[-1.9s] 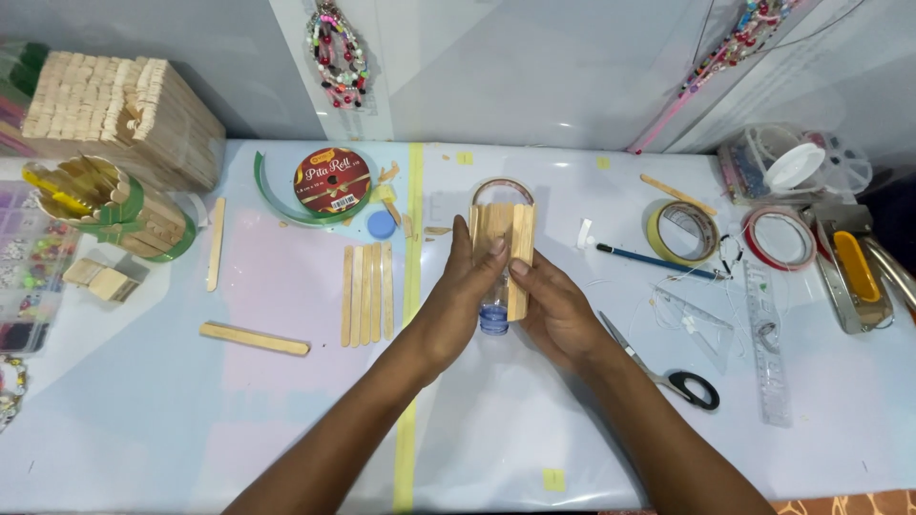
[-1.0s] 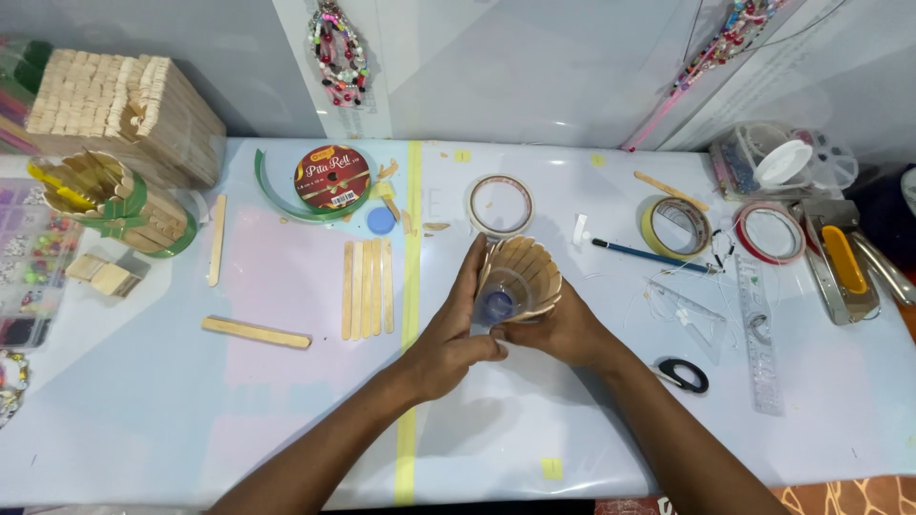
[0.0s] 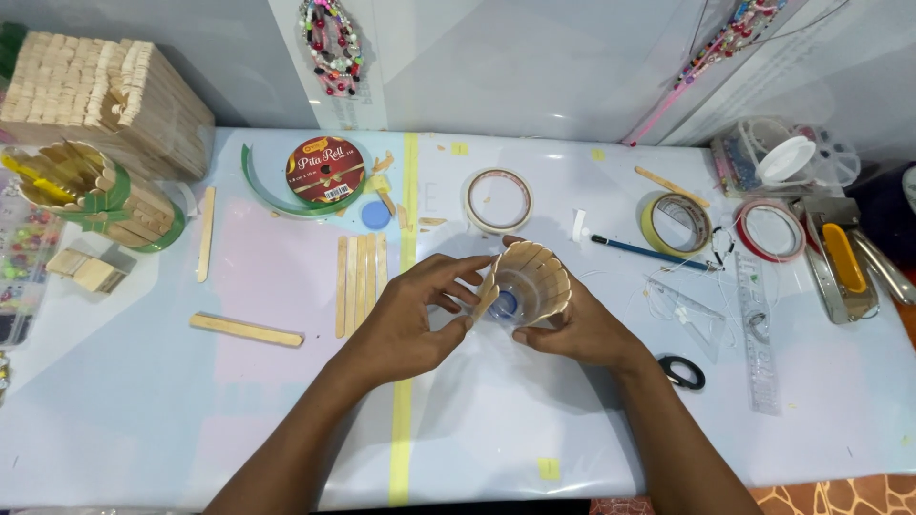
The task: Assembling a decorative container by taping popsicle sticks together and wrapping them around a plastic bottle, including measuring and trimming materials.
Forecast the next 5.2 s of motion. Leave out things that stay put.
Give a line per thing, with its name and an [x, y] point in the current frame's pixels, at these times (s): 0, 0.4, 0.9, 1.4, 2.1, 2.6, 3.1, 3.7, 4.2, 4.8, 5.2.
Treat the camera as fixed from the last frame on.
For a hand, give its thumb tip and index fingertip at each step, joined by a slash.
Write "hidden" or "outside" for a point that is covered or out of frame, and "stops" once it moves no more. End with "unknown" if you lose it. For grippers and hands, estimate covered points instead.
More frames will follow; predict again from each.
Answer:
clear plastic bottle top with blue neck: [510, 296] [508, 293] [512, 289] [515, 290] [519, 296] [518, 297] [518, 293] [520, 303] [511, 303] [483, 316] [486, 293]
taped popsicle stick panel: [531, 272] [530, 266] [533, 266] [539, 244] [550, 262] [548, 261] [539, 259] [534, 261] [520, 261] [518, 295] [533, 298]
left hand: [466, 322]/[493, 258] [473, 315]/[495, 256] [462, 293]/[465, 265] [469, 285]/[473, 272] [490, 316]/[493, 285] [501, 333]/[484, 281] [513, 325]/[485, 278] [510, 317]/[480, 275] [503, 308]/[479, 274] [463, 303]/[427, 255] [494, 329]/[467, 254]
right hand: [516, 341]/[512, 243] [507, 334]/[510, 246] [550, 320]/[561, 229] [564, 283]/[569, 270] [557, 308]/[561, 293] [533, 335]/[552, 301] [527, 329]/[550, 284] [527, 322]/[545, 288] [524, 325]/[544, 282] [545, 322]/[547, 301] [550, 329]/[555, 308]

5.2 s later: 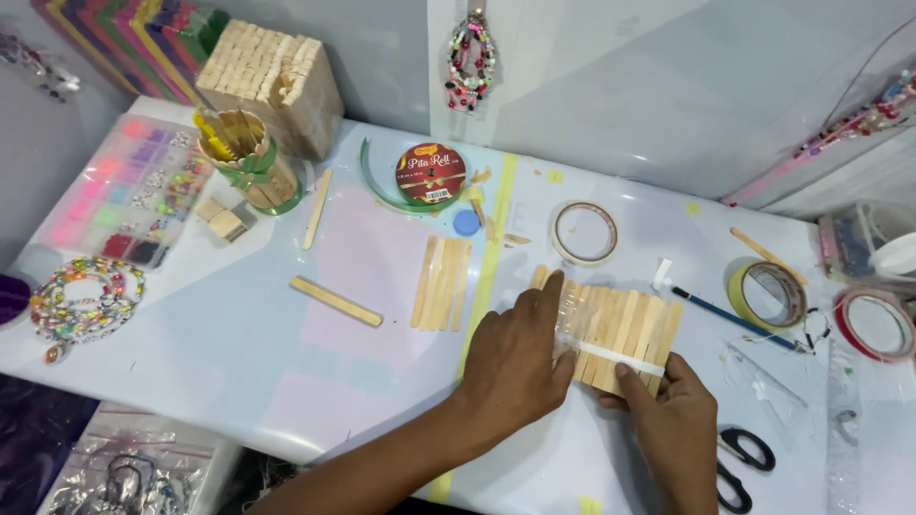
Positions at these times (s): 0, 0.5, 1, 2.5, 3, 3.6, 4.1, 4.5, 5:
clear plastic bottle top with blue neck: [567, 318] [399, 246] [454, 273] [648, 359] [689, 334] [680, 221] [658, 207] stops
taped popsicle stick panel: [608, 333] [542, 351] [524, 349] [527, 348] [527, 348] [527, 348] [527, 348] [527, 348] [537, 356]
left hand: [568, 354]/[557, 276] [424, 262]/[373, 187] [463, 292]/[428, 216] [448, 355]/[450, 332] [452, 354]/[457, 334] [354, 311]/[368, 305] [352, 311]/[372, 298] [405, 301]/[458, 275] [417, 305]/[459, 280]
right hand: [623, 367]/[629, 348] [587, 378]/[596, 351] [595, 381]/[594, 358] [624, 352]/[666, 313] [664, 336]/[714, 287] [661, 244]/[690, 197] [644, 204]/[680, 175] [564, 298]/[573, 255] [513, 432]/[512, 351]

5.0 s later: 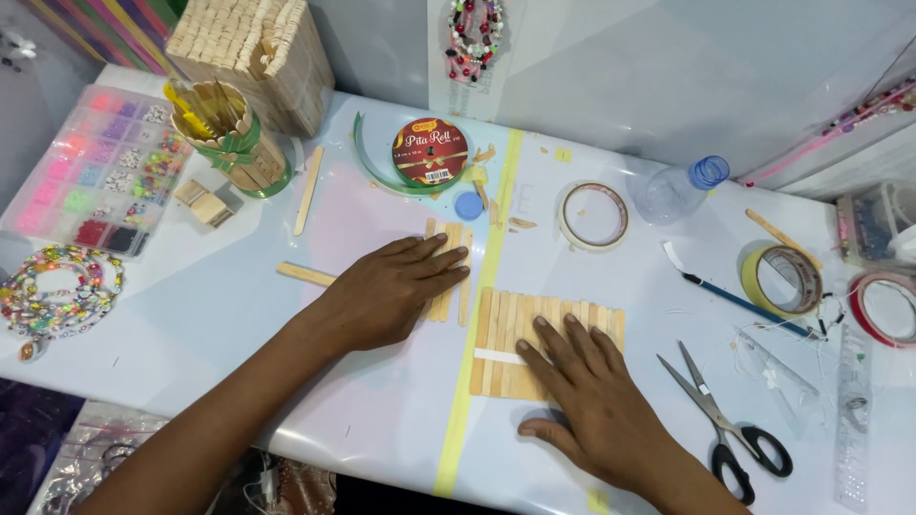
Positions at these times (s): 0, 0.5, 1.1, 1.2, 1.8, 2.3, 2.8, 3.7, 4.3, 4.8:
taped popsicle stick panel: [545, 348] [528, 389] [542, 394] [542, 394] [542, 394] [542, 394] [542, 394] [486, 336] [504, 361] [493, 360]
bunch of loose popsicle sticks: [448, 272] [443, 271] [458, 276] [463, 277] [482, 282] [493, 293] [546, 291] [599, 295] [622, 295] [625, 298]
left hand: [418, 295]/[463, 269] [410, 274]/[442, 248] [446, 292]/[459, 258] [456, 292]/[468, 259] [459, 266]/[461, 252] [476, 292]/[483, 275] [526, 345]/[540, 332] [498, 412]/[507, 329] [571, 453]/[583, 371] [376, 311]/[392, 286]
right hand: [521, 427]/[521, 344] [525, 420]/[524, 360] [490, 274]/[471, 252] [497, 274]/[479, 251] [516, 277]/[501, 254] [520, 286]/[502, 267] [575, 298]/[563, 280] [625, 316]/[620, 291] [607, 341]/[622, 289] [540, 437]/[532, 388]

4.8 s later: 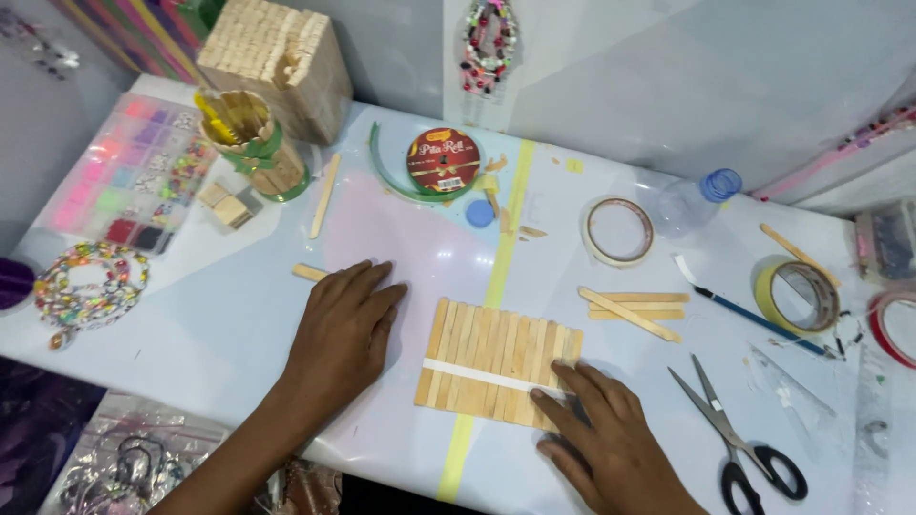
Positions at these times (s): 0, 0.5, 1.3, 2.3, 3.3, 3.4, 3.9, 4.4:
taped popsicle stick panel: [498, 365] [444, 324] [389, 285] stops
bunch of loose popsicle sticks: [634, 309] [634, 309] [634, 309] [599, 332] [611, 339] [613, 346] [611, 359] [597, 354]
small stack of popsicle sticks: [334, 280] [317, 284] [307, 285] [314, 294] stops
left hand: [385, 312]/[401, 288] [336, 335]/[336, 326] [386, 342]/[389, 293] [553, 305]/[567, 298] [572, 338]/[585, 322] [584, 359]/[589, 343] [586, 349]/[603, 353] [563, 342]/[584, 344]
right hand: [542, 444]/[536, 394] [469, 400]/[471, 340] [454, 369]/[469, 313] [613, 346]/[614, 343] [688, 359]/[697, 353] [677, 401]/[675, 398] [623, 415]/[614, 404] [613, 407]/[613, 394]

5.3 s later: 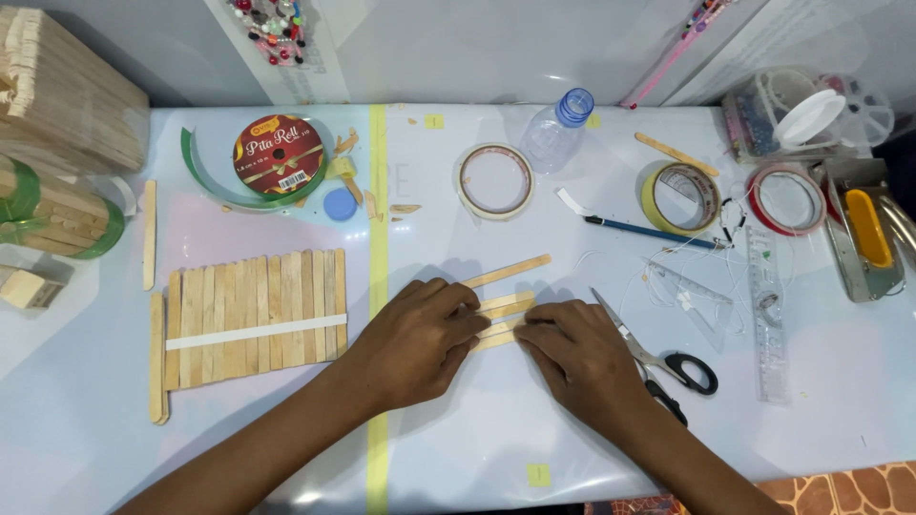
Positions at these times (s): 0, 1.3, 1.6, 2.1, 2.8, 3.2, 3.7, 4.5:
bunch of loose popsicle sticks: [499, 318] [475, 314] [461, 314] [461, 316] [464, 317] [473, 316] [478, 316] [479, 322]
left hand: [469, 332]/[482, 332] [532, 411]/[504, 329] [540, 408]/[496, 322] [540, 409]/[492, 331] [533, 412]/[494, 325] [536, 423]/[496, 325] [544, 421]/[498, 320] [536, 426]/[498, 326]
right hand: [524, 339]/[520, 331] [513, 297]/[490, 275] [501, 310]/[469, 287] [481, 329]/[451, 303] [489, 325]/[466, 287] [499, 321]/[479, 264] [515, 315]/[503, 251] [500, 380]/[506, 301]

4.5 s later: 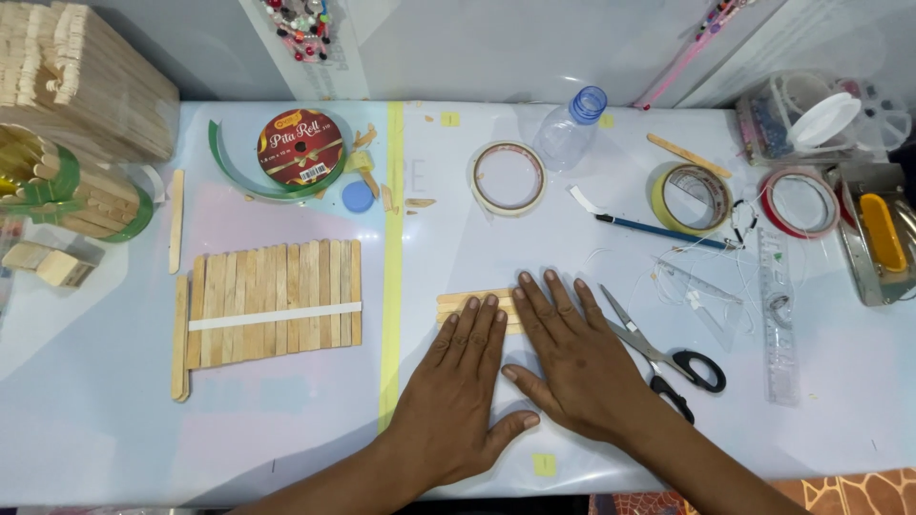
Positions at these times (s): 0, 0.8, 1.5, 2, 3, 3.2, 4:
clear triangle ruler: [704, 298] [698, 286] [775, 306] [562, 298] [546, 293] [546, 292] [708, 312]
left hand: [540, 413]/[505, 315] [549, 410]/[517, 300] stops
right hand: [506, 369]/[514, 292] [695, 309]/[713, 272] [788, 292]/[781, 293] [562, 310]/[569, 332] [545, 311]/[552, 323] [543, 311]/[553, 323] [732, 316]/[730, 315]

